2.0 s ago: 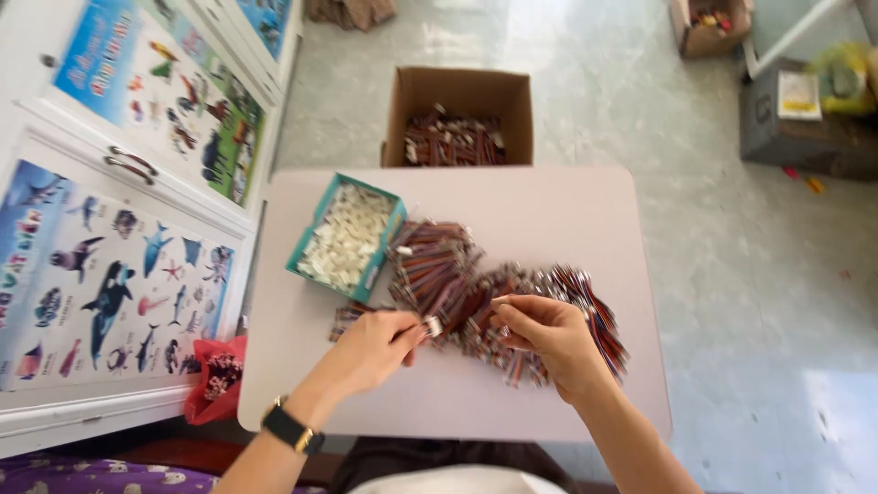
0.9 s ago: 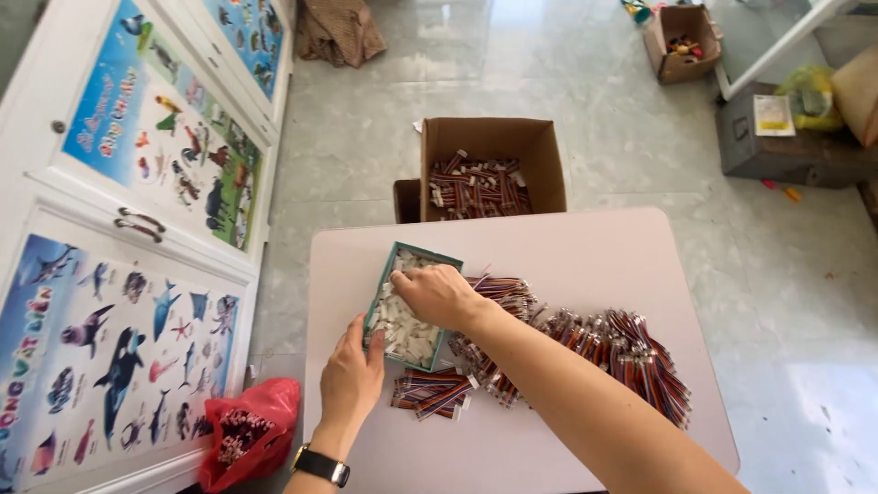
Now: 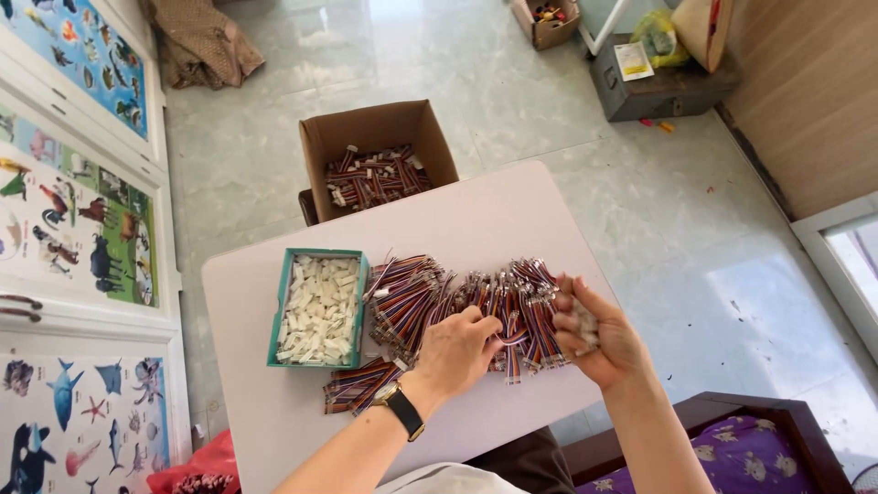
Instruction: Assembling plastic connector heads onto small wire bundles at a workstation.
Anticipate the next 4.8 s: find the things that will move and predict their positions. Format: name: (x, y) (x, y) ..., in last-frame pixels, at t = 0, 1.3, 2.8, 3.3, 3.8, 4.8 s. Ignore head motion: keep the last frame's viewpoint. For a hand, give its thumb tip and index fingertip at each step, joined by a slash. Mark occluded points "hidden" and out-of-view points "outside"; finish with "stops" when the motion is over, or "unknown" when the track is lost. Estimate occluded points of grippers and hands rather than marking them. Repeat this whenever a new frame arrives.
handful of white connectors: (584, 324) hidden hidden (537, 352) (547, 357) (558, 363)
multicolored wire bundle: (512, 351) (475, 341) (477, 357) (484, 322) (482, 340) (468, 345)
white connector head: hidden hidden hidden (510, 295) (512, 317) (515, 336)
left hand: (495, 343)/(494, 334) (486, 313)/(505, 321) (510, 331)/(510, 342) (494, 309)/(509, 317) (503, 338)/(509, 347) (494, 344)/(501, 347)
right hand: (579, 279)/(558, 277) (521, 331)/(504, 331) (505, 300)/(499, 299) (529, 295)/(504, 290) (531, 310)/(515, 312) (525, 337)/(514, 324)

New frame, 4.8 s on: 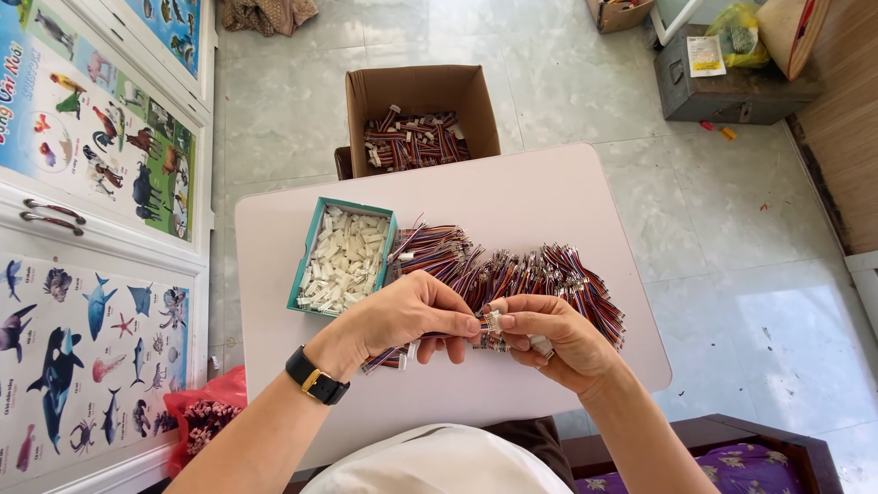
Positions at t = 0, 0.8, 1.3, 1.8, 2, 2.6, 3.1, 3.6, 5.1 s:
multicolored wire bundle: (446, 333) (447, 328) (464, 321) (459, 316) (455, 324) (447, 328) hidden hidden hidden
multicolored wire bundle: hidden hidden hidden hidden hidden hidden (526, 343) (521, 318) (460, 347)
white connector head: (495, 320) (488, 320) (487, 307) (479, 305) (478, 316) (470, 325) hidden hidden hidden
left hand: (472, 331)/(479, 334) (472, 334)/(475, 334) (481, 315)/(489, 333) (464, 322)/(464, 339) (457, 328)/(461, 349) (458, 329)/(453, 347) (469, 325)/(473, 316) (528, 329)/(536, 329) (485, 338)/(497, 343)
right hand: (505, 320)/(494, 308) (499, 316)/(489, 310) (495, 311)/(490, 304) (481, 314)/(483, 307) (478, 323)/(481, 315) (497, 308)/(493, 307) (533, 356)/(560, 361) (533, 335)/(531, 344) (501, 319)/(492, 322)

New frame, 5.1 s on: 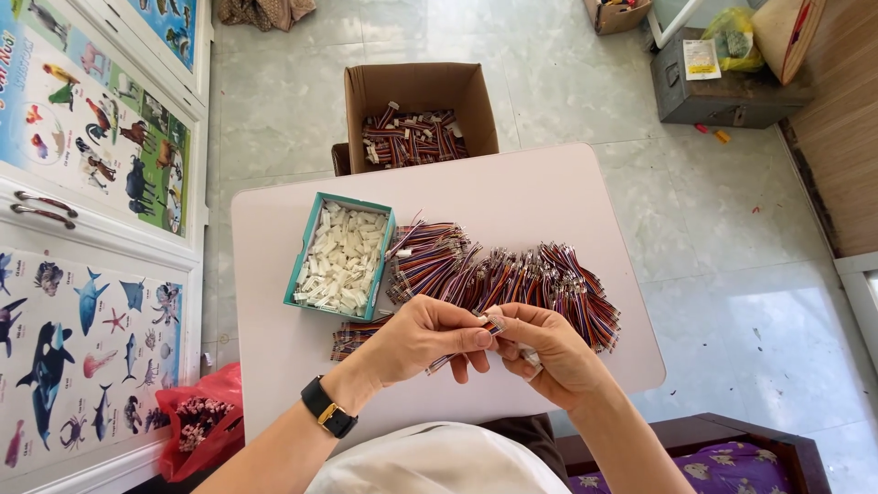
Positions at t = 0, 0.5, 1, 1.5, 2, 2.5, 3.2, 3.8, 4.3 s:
handful of white connectors: (531, 357) (546, 356) (548, 354) (547, 350) (529, 329) (520, 328) (525, 316) (517, 315) hidden
multicolored wire bundle: (458, 346) (441, 348) (443, 348) (442, 344) (460, 328) (464, 326) (473, 312) (473, 308) (384, 367)
white connector head: (495, 321) (497, 330) (498, 331) (495, 329) (488, 328) (484, 322) (492, 306) (488, 304) (403, 382)
left hand: (484, 337)/(496, 343) (476, 344)/(478, 351) (482, 345)/(480, 353) (479, 343)/(483, 346) (480, 340)/(478, 350) (469, 333)/(463, 353) (471, 317)/(463, 314) (480, 314)/(469, 320) (426, 332)/(426, 318)
right hand: (499, 318)/(490, 321) (508, 326)/(494, 319) (509, 332)/(499, 318) (503, 329)/(499, 320) (494, 329)/(496, 321) (484, 328)/(485, 320) (497, 312)/(495, 306) (493, 308)/(490, 304) (561, 350)/(576, 352)

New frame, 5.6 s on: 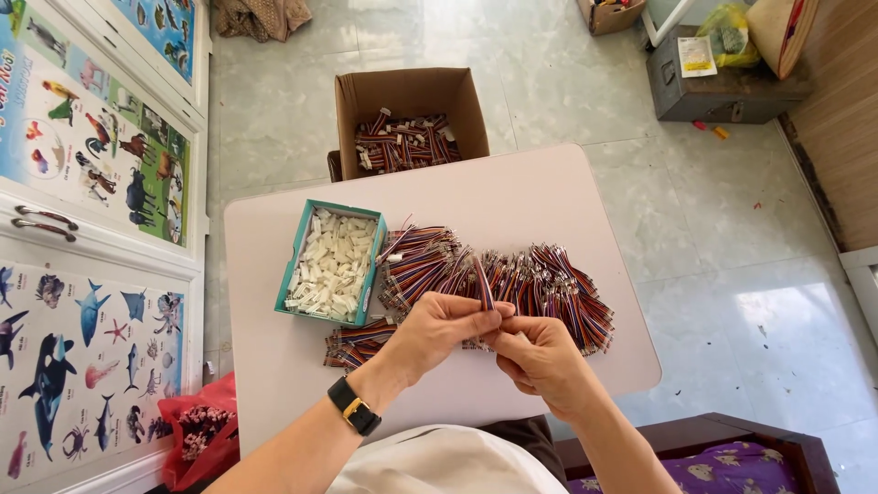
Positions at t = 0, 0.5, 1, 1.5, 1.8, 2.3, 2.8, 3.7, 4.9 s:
handful of white connectors: hidden hidden (526, 338) (530, 364) (541, 363) hidden hidden (522, 335) hidden
multicolored wire bundle: (486, 294) (477, 344) (450, 338) (453, 355) (440, 362) (436, 352) (433, 348) (462, 328) (424, 352)
white connector head: hidden hidden (483, 295) (491, 322) (490, 335) (492, 334) (489, 333) (485, 331) (445, 351)
left hand: (495, 316)/(509, 312) (498, 322)/(509, 328) (475, 312)/(485, 314) (479, 345)/(492, 350) (476, 354)/(480, 365) (474, 344)/(473, 357) (474, 343)/(472, 354) (472, 339)/(470, 355) (434, 360)/(426, 375)
right hand: (491, 332)/(484, 346) (505, 298)/(490, 299) (534, 289)/(481, 292) (496, 324)/(485, 325) (504, 332)/(487, 328) (504, 331)/(489, 323) (503, 331)/(489, 323) (488, 338)/(486, 328) (513, 330)/(507, 331)

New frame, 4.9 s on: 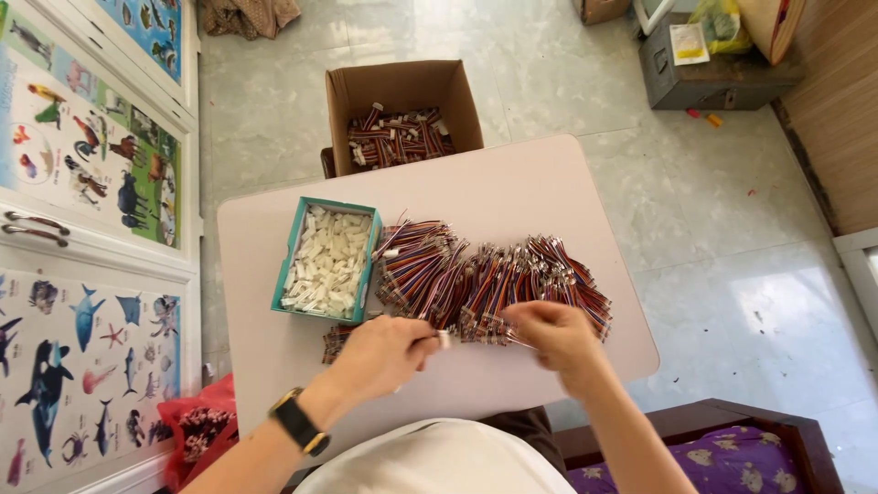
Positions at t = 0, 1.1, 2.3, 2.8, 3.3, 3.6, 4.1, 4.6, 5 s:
multicolored wire bundle: (423, 340) (446, 330) hidden hidden hidden hidden hidden hidden hidden
multicolored wire bundle: hidden hidden (512, 327) (482, 293) (474, 333) (463, 348) (446, 336) (442, 333) (440, 360)
white connector head: (443, 339) (463, 330) hidden hidden hidden hidden hidden hidden hidden
left hand: (433, 348)/(425, 363) (449, 346)/(448, 358) (502, 331)/(506, 320) (498, 314)/(507, 305) (492, 307)/(503, 311) (495, 324)/(495, 334) (474, 320)/(480, 327) (467, 312)/(474, 322) (477, 355)/(482, 358)
right hand: (512, 316)/(506, 317) (474, 331)/(463, 337) (512, 341)/(506, 345) (492, 329)/(487, 335) (506, 285)/(492, 300) (491, 289)/(482, 291) (503, 312)/(488, 296) (495, 303)/(485, 302) (475, 311)/(469, 317)

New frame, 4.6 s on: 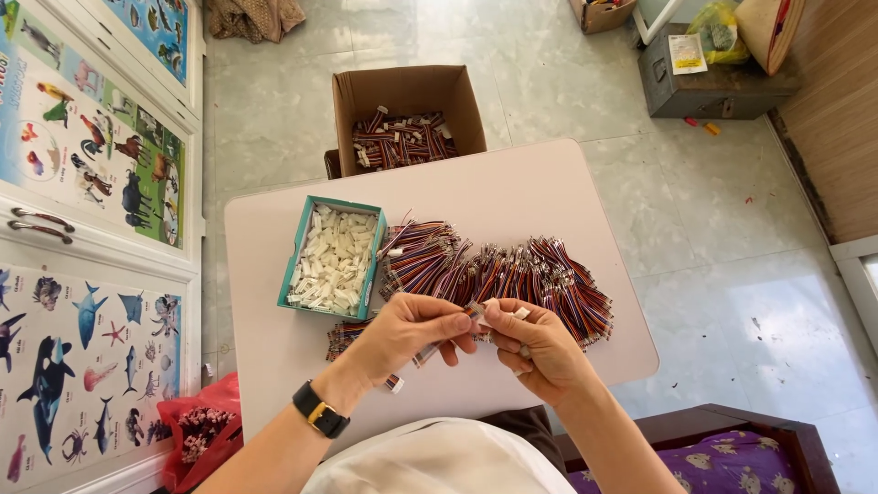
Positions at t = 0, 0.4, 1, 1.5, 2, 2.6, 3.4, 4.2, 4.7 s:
handful of white connectors: (525, 349) (529, 351) (535, 354) (533, 352) (535, 352) (516, 329) (505, 327) hidden hidden
multicolored wire bundle: (443, 339) (440, 365) (433, 348) (433, 346) (432, 345) (451, 330) (451, 325) hidden hidden
white connector head: (490, 307) (488, 317) (486, 333) (484, 330) (485, 331) (478, 326) (471, 323) hidden hidden
left hand: (467, 318)/(474, 328) (477, 360)/(482, 363) (470, 345)/(472, 351) (467, 341)/(470, 348) (467, 340)/(472, 345) (466, 338)/(466, 348) (460, 331)/(459, 355) (466, 328)/(467, 328) (504, 306)/(517, 306)
right hand: (494, 310)/(485, 309) (475, 317)/(469, 324) (495, 331)/(480, 319) (494, 328)/(482, 317) (494, 332)/(486, 316) (485, 328)/(483, 318) (471, 328)/(474, 318) (503, 314)/(513, 320) (525, 313)/(513, 326)

